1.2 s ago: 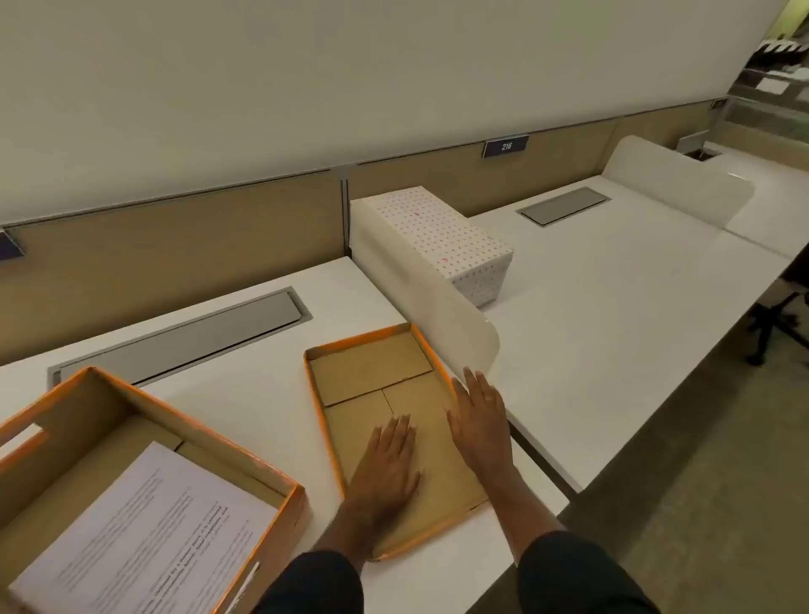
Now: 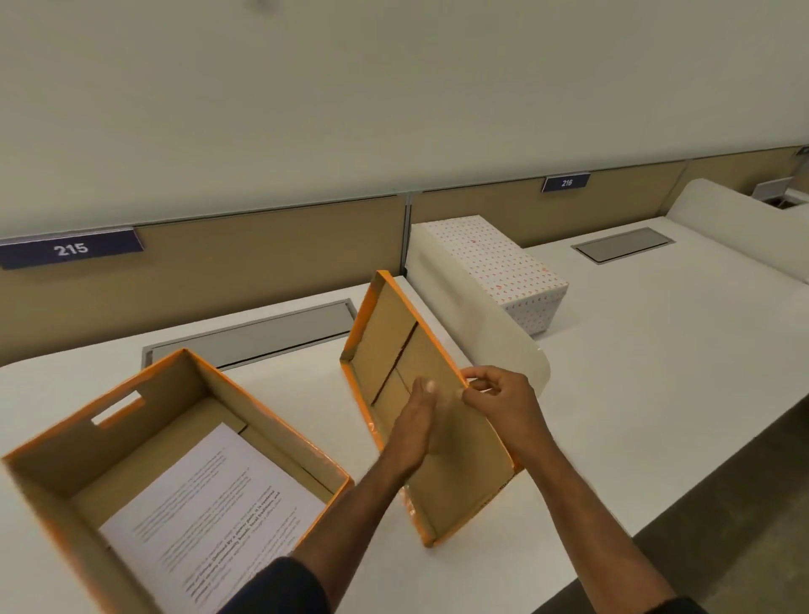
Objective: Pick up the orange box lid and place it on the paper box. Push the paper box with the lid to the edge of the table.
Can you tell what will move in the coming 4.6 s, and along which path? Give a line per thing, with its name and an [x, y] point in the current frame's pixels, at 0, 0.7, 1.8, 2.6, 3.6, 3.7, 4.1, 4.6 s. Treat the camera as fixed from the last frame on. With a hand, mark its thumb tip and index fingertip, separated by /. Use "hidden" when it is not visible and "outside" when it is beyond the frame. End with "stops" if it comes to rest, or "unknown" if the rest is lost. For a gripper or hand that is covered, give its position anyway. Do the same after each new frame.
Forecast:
orange box lid: [423, 408] [263, 408] [170, 485] [158, 479] [188, 490] stops
orange cardboard box with paper inside: [183, 494] [183, 494] [183, 494] [183, 494] [183, 494] [183, 494] [183, 494] [297, 589]
left hand: [433, 381]/[420, 373] [224, 408]/[218, 399] [80, 547]/[63, 531] outside/[193, 540] [228, 602]/[181, 555] [201, 593]/[154, 555] [142, 536]/[61, 540] [132, 537]/[40, 552]
right hand: [459, 388]/[459, 374] [332, 383]/[351, 356] [249, 433]/[260, 402] [290, 552]/[247, 480] [299, 530]/[268, 488] [293, 502]/[267, 464] [237, 458]/[242, 407] [240, 445]/[260, 392]

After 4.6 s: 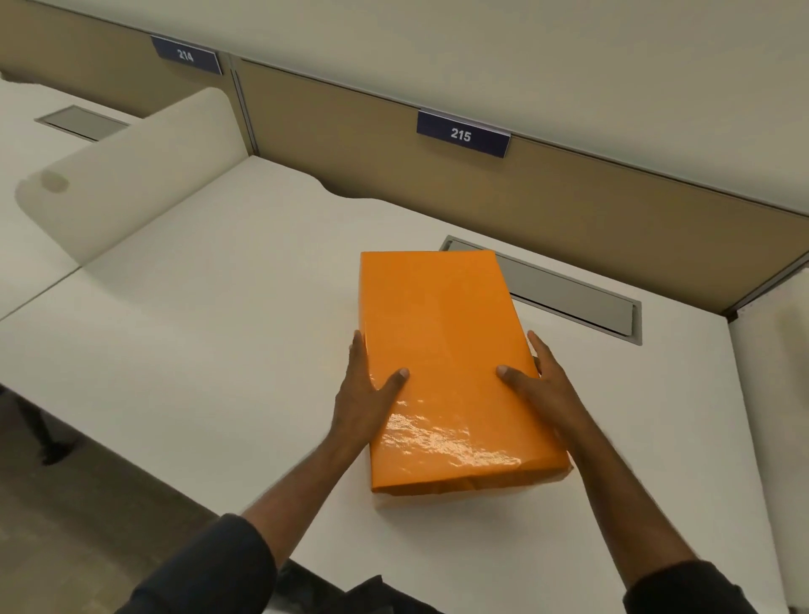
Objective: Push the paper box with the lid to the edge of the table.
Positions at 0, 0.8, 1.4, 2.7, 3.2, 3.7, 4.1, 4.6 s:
orange box lid: [449, 361] [305, 239] [226, 196] [208, 199] [211, 166] [217, 144] stops
orange cardboard box with paper inside: [453, 496] [333, 363] [255, 312] [255, 312] [232, 270] [216, 240] [210, 234] [209, 233]
left hand: [407, 365]/[360, 329] [243, 227]/[229, 206] [162, 182]/[156, 175] [213, 211]/[189, 194] [204, 179]/[194, 158] [202, 155]/[201, 133] [200, 149]/[202, 130] [198, 144]/[196, 123]
right hand: [498, 362]/[530, 332] [363, 238]/[394, 210] [273, 194]/[300, 175] [215, 223]/[225, 194] [209, 182]/[219, 164] [203, 156]/[219, 141] [199, 151]/[217, 137] [197, 148]/[221, 134]

